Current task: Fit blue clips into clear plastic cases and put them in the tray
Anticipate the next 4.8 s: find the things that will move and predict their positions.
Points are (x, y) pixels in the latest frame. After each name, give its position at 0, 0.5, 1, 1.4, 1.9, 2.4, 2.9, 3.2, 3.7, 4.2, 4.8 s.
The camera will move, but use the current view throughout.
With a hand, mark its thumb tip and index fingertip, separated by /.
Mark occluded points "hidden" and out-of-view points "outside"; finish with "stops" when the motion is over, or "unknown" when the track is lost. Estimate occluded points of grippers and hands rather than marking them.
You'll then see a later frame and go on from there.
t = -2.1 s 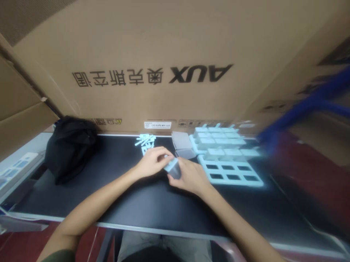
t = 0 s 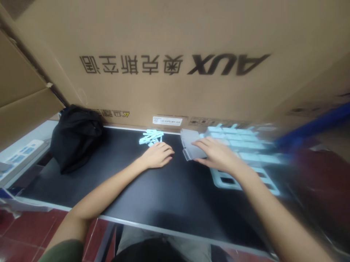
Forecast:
clear plastic case: (264, 162) (264, 162) (266, 162) (272, 163) (205, 172) (176, 146) (160, 137) (160, 135) (127, 129) stops
light blue clip: (266, 158) (266, 158) (269, 157) (278, 157) (199, 162) (169, 141) (155, 136) (153, 134) hidden hidden hidden
left hand: (171, 158)/(173, 154) (183, 154)/(184, 150) (185, 156)/(196, 154) (184, 155)/(194, 154) (193, 158)/(194, 148) (141, 132)/(140, 133) (143, 137)/(146, 136) (144, 138)/(147, 137) (120, 131)/(121, 128) (123, 133)/(125, 132) (152, 149)/(151, 136)

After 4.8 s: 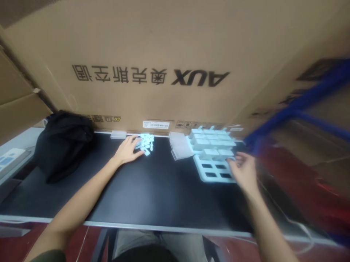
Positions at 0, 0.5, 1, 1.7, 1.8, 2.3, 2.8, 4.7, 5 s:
clear plastic case: (225, 156) (225, 158) (233, 158) (158, 136) (157, 134) (131, 142) (119, 142) (119, 138) (119, 138)
clear plastic case: (211, 156) (211, 156) (211, 156) (211, 156) (211, 156) (211, 156) (211, 156) (214, 158) (218, 159)
light blue clip: (226, 152) (226, 153) (234, 152) (153, 139) (148, 139) hidden hidden hidden hidden
light blue clip: (211, 151) (211, 151) (211, 151) (211, 151) (211, 151) (211, 151) (211, 151) (215, 153) (219, 153)
left hand: (144, 152)/(143, 140) (150, 154)/(151, 141) (144, 151)/(146, 151) (130, 149)/(130, 150) (130, 149)/(130, 147) (118, 140)/(121, 140) (116, 145)/(116, 144) (121, 145)/(124, 145) (132, 144)/(134, 143)
right hand: (227, 158)/(236, 152) (214, 157)/(222, 157) (217, 158)/(225, 151) (154, 139)/(161, 133) (153, 139)/(160, 131) (132, 146)/(133, 139) (139, 144)/(140, 141) (201, 156)/(211, 163) (203, 157)/(212, 159)

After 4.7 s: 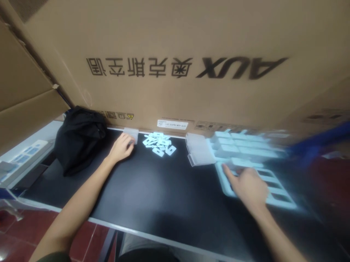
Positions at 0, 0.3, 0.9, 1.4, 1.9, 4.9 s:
clear plastic case: (243, 168) (249, 171) (201, 164) (173, 137) (144, 151) (130, 147)
light blue clip: (244, 162) (252, 164) (196, 160) (167, 139) hidden hidden
left hand: (132, 144)/(135, 143) (144, 145)/(146, 143) (163, 141)/(160, 143) (156, 146)/(156, 144) (129, 139)/(129, 138) (174, 150)/(169, 138)
right hand: (224, 164)/(236, 172) (229, 166)/(240, 169) (196, 167)/(198, 160) (167, 140)/(175, 134) (145, 156)/(145, 147) (250, 158)/(268, 160)

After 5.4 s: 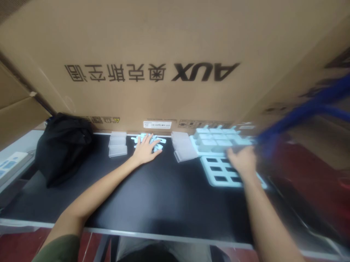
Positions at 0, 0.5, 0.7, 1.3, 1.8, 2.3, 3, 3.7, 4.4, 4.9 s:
clear plastic case: (236, 145) (241, 143) (177, 144) (161, 138) (159, 135) (129, 135) (115, 135) stops
clear plastic case: (223, 147) (223, 147) (223, 147) (223, 147) (223, 147) (223, 147) (223, 147) (223, 147) (226, 146) (176, 136)
light blue clip: (239, 140) (243, 136) (172, 142) (157, 140) (152, 140) hidden hidden hidden hidden hidden
light blue clip: (224, 142) (224, 142) (224, 142) (224, 142) (224, 142) (224, 142) (224, 142) (224, 142) (228, 139) (170, 132)
left hand: (161, 150)/(160, 141) (151, 144)/(152, 140) (161, 139)/(163, 129) (131, 145)/(133, 142) (121, 150)/(123, 148) (113, 142)/(112, 139) (113, 146)/(108, 142) (111, 141)/(107, 138) stops

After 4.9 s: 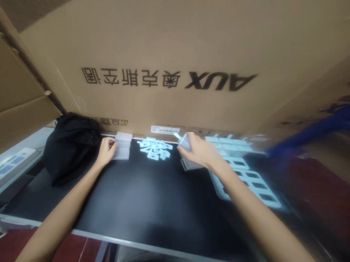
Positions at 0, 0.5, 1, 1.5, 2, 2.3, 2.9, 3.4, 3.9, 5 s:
clear plastic case: (186, 143) (165, 140) (122, 146) (121, 145) stops
clear plastic case: (218, 156) (218, 156) (218, 156) (218, 156) (218, 156) (218, 156) (220, 156) (181, 141) (164, 138) (120, 151)
light blue clip: (180, 138) (158, 141) hidden hidden hidden hidden hidden hidden hidden hidden
light blue clip: (219, 151) (219, 151) (219, 151) (219, 151) (219, 151) (219, 151) (222, 149) (177, 137) (158, 141) hidden
right hand: (181, 146)/(187, 137) (159, 143)/(167, 130) (123, 151)/(125, 144) (126, 147)/(128, 142) (228, 150)/(237, 147) (206, 156)/(216, 159) (209, 153)/(220, 154) (179, 147)/(182, 139) (160, 143)/(167, 134) (117, 161)/(120, 152)

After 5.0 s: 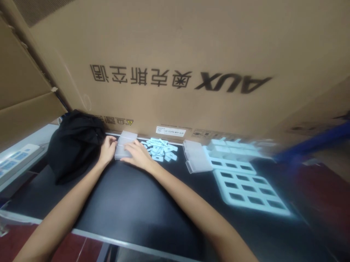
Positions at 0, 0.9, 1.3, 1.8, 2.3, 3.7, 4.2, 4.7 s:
clear plastic case: (250, 156) (250, 156) (260, 156) (219, 151) (179, 138) hidden hidden hidden
light blue clip: (252, 151) (252, 151) (262, 149) (214, 145) (172, 143) hidden hidden hidden
left hand: (115, 142)/(115, 140) (112, 138)/(112, 139) (112, 137)/(111, 138) (167, 156)/(169, 155) (162, 162)/(161, 155) (163, 161)/(162, 157) (164, 162)/(161, 155) (167, 164)/(164, 154)

